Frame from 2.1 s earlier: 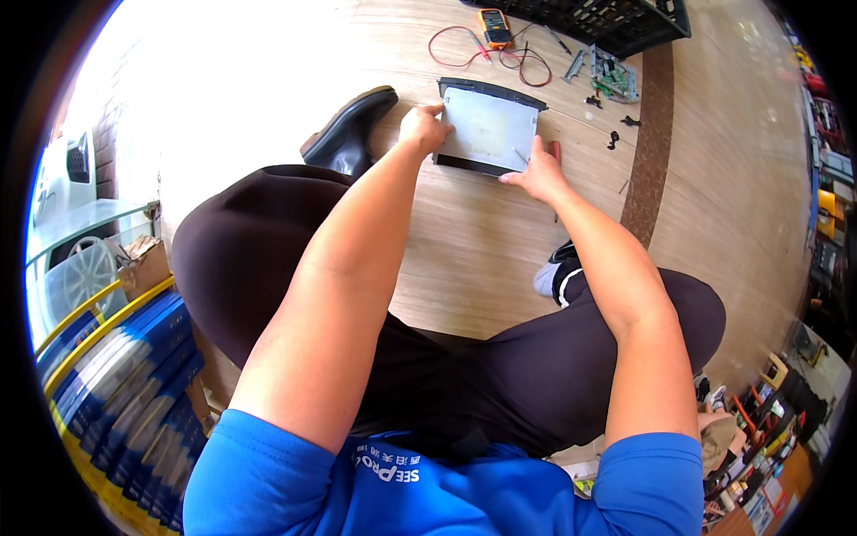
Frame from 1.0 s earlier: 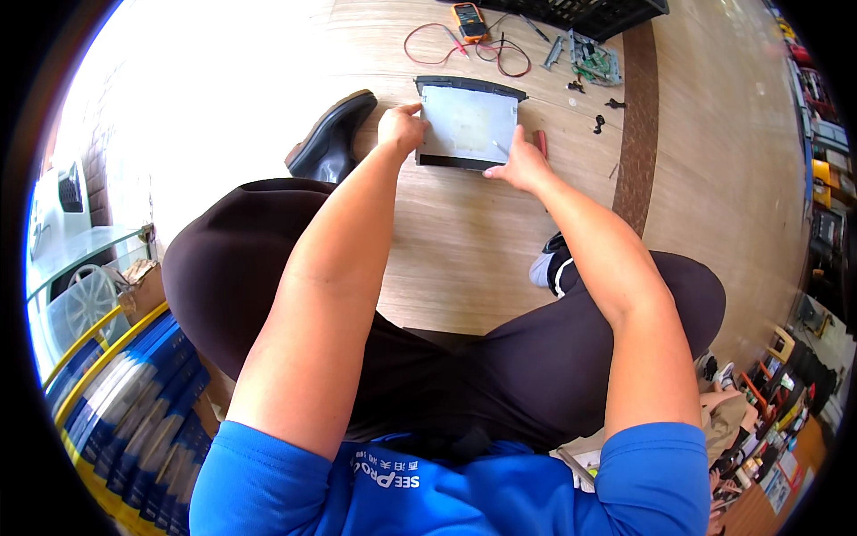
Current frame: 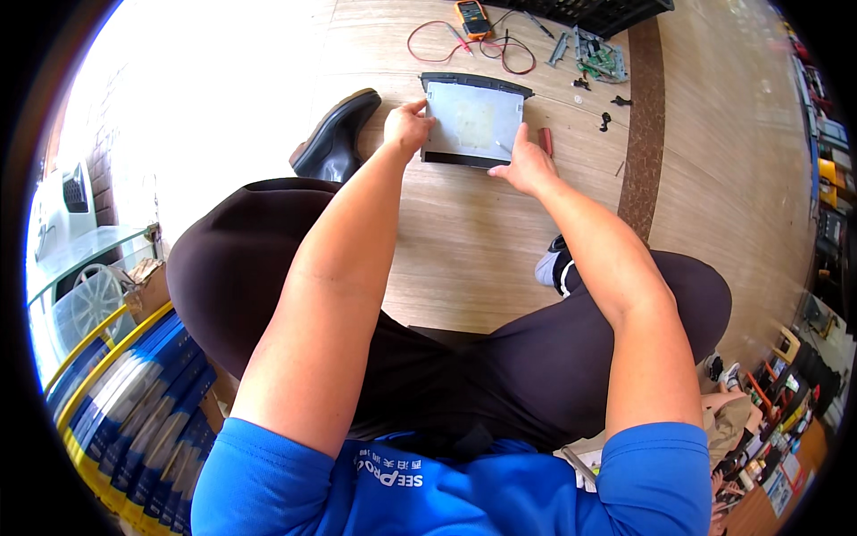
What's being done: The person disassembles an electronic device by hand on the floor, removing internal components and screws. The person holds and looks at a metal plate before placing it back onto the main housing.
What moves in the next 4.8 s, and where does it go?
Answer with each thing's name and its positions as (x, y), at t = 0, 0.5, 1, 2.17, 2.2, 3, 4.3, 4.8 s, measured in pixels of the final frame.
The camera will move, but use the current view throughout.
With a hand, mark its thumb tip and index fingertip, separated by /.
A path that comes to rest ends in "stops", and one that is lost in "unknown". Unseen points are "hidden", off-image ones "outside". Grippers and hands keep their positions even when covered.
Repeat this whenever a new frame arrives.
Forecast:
device housing with black faceplate: (477, 80) (478, 81) (480, 80) (474, 77) (472, 76) (497, 81) (481, 72) (481, 72)
small green-handled screwdriver: (505, 147) (500, 155) (505, 145) (506, 150) (504, 150) (507, 158) (537, 160) (530, 156)
left hand: (436, 121)/(428, 103) (436, 123)/(430, 108) (440, 126)/(434, 109) (440, 122)/(427, 111) (439, 123)/(424, 111) (490, 106)/(488, 74) (441, 91)/(419, 106) (440, 90)/(423, 107)
right hand: (494, 173)/(530, 126) (494, 174)/(524, 131) (504, 167)/(523, 123) (510, 167)/(523, 119) (508, 167)/(522, 119) (501, 170)/(526, 157) (521, 136)/(517, 143) (516, 133)/(516, 142)

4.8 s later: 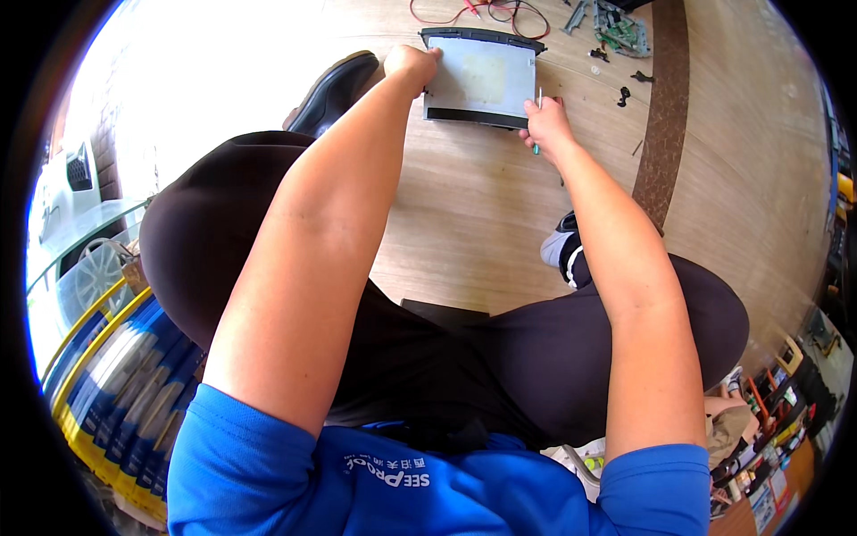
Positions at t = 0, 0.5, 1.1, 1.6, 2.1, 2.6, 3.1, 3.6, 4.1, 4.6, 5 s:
gray metal cover plate: (479, 80) (482, 80) (478, 79) (486, 78) (477, 78) (476, 80) (482, 88) (478, 101) (480, 118) stops
device housing with black faceplate: (483, 35) (483, 35) (483, 35) (483, 35) (485, 33) (480, 34) (476, 41) (454, 61) (441, 91) (441, 98) (437, 101)
small green-handled screwdriver: (538, 126) (537, 122) (531, 124) (536, 124) (531, 122) (534, 99) (541, 96) (551, 84) (540, 84) (537, 101) (537, 128)
left hand: (443, 52)/(424, 70) (445, 52)/(424, 67) (443, 51)/(418, 66) (466, 58)/(442, 18) (463, 51)/(440, 22) (460, 59)/(445, 26) (458, 64)/(437, 41) (429, 98)/(410, 106) (429, 133)/(411, 120) (435, 94)/(437, 82) (431, 96)/(434, 84)
right hand: (524, 101)/(524, 110) (522, 101)/(531, 108) (519, 98)/(529, 103) (520, 96)/(521, 105) (524, 94)/(520, 103) (523, 94)/(525, 94) (529, 92)/(532, 84) (531, 86)/(548, 99) (521, 97)/(534, 86) (522, 101)/(535, 112) (515, 104)/(518, 113)

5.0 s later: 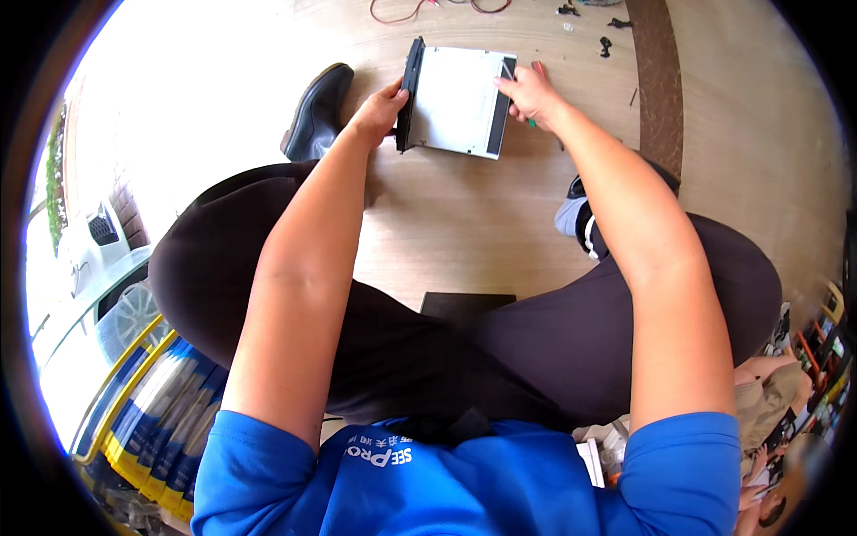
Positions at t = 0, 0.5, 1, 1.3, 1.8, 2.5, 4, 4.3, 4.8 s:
small green-handled screwdriver: (518, 96) (519, 97) (516, 97) (515, 97) (516, 98) (507, 79) (508, 86) (506, 90) (512, 98)
left hand: (407, 91)/(409, 79) (406, 91)/(407, 78) (406, 92)/(408, 78) (404, 92)/(407, 79) (405, 90)/(407, 77) (382, 62)/(363, 51) (315, 139)/(313, 85) (335, 148)/(335, 94) (382, 150)/(374, 126)
right hand: (489, 78)/(497, 87) (489, 78)/(496, 88) (489, 78)/(501, 91) (487, 78)/(503, 98) (486, 80)/(501, 95) (467, 69)/(472, 76) (481, 75)/(486, 80) (479, 80)/(492, 87) (480, 82)/(486, 89)

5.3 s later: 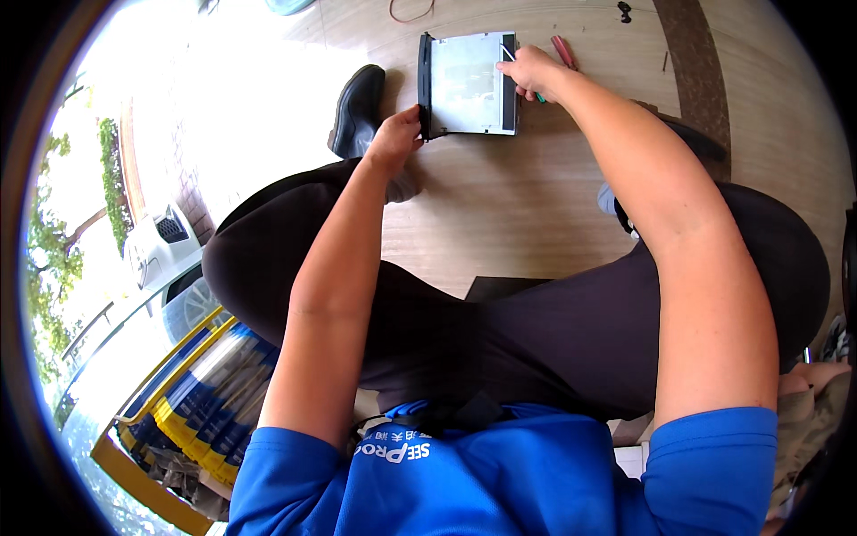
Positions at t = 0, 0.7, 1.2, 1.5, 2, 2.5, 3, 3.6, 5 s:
small green-handled screwdriver: (525, 76) (528, 81) (528, 88) (527, 85) (531, 84) (530, 84) (530, 87) (532, 86) (502, 66)
left hand: (424, 121)/(435, 108) (436, 135)/(431, 116) (435, 134)/(426, 118) (433, 132)/(423, 121) (434, 136)/(428, 119) (434, 135)/(426, 123) stops

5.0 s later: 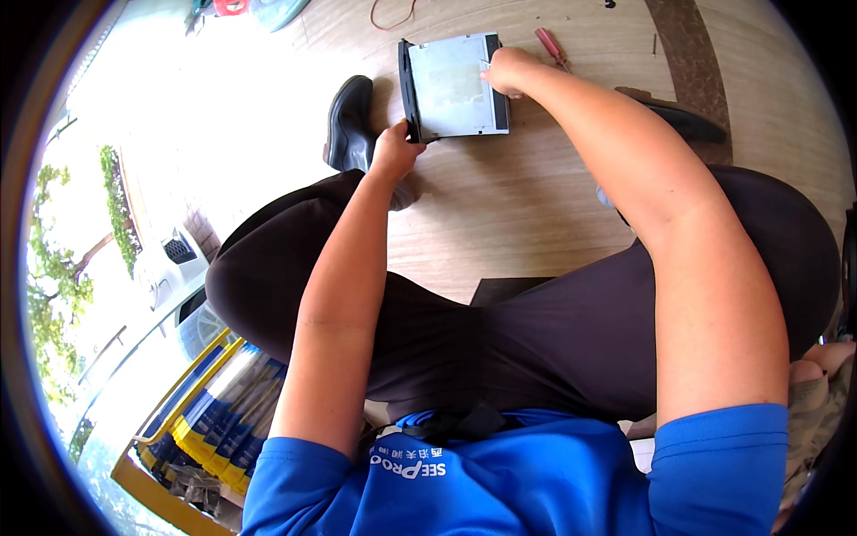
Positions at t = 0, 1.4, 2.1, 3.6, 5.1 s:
gray metal cover plate: (457, 87) (353, 64) (365, 113) (336, 81) (289, 36)
small green-handled screwdriver: (490, 66) hidden (365, 10) (419, 7) outside
left hand: (427, 144)/(417, 132) (274, 90)/(272, 87) (321, 71)/(318, 83) (276, 67)/(289, 81) (226, 65)/(242, 60)
right hand: (483, 76)/(507, 79) (378, 32)/(390, 47) (344, 52)/(353, 42) outside/(375, 12) outside

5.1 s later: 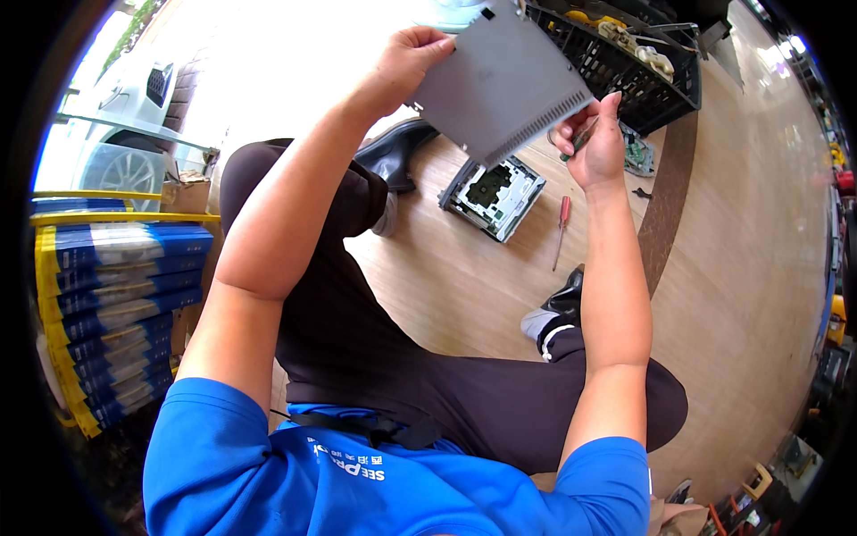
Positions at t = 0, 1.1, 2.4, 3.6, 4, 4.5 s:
gray metal cover plate: (498, 83) (507, 155) (489, 191) stops
small green-handled screwdriver: (578, 143) hidden (544, 179) (539, 176) hidden hidden
left hand: (454, 43)/(457, 52) (465, 103)/(491, 77) unknown
right hand: (611, 94)/(568, 101) (546, 129)/(539, 126) (524, 174)/(526, 176) (523, 174)/(530, 186) (523, 183)/(526, 186) (525, 183)/(532, 185)

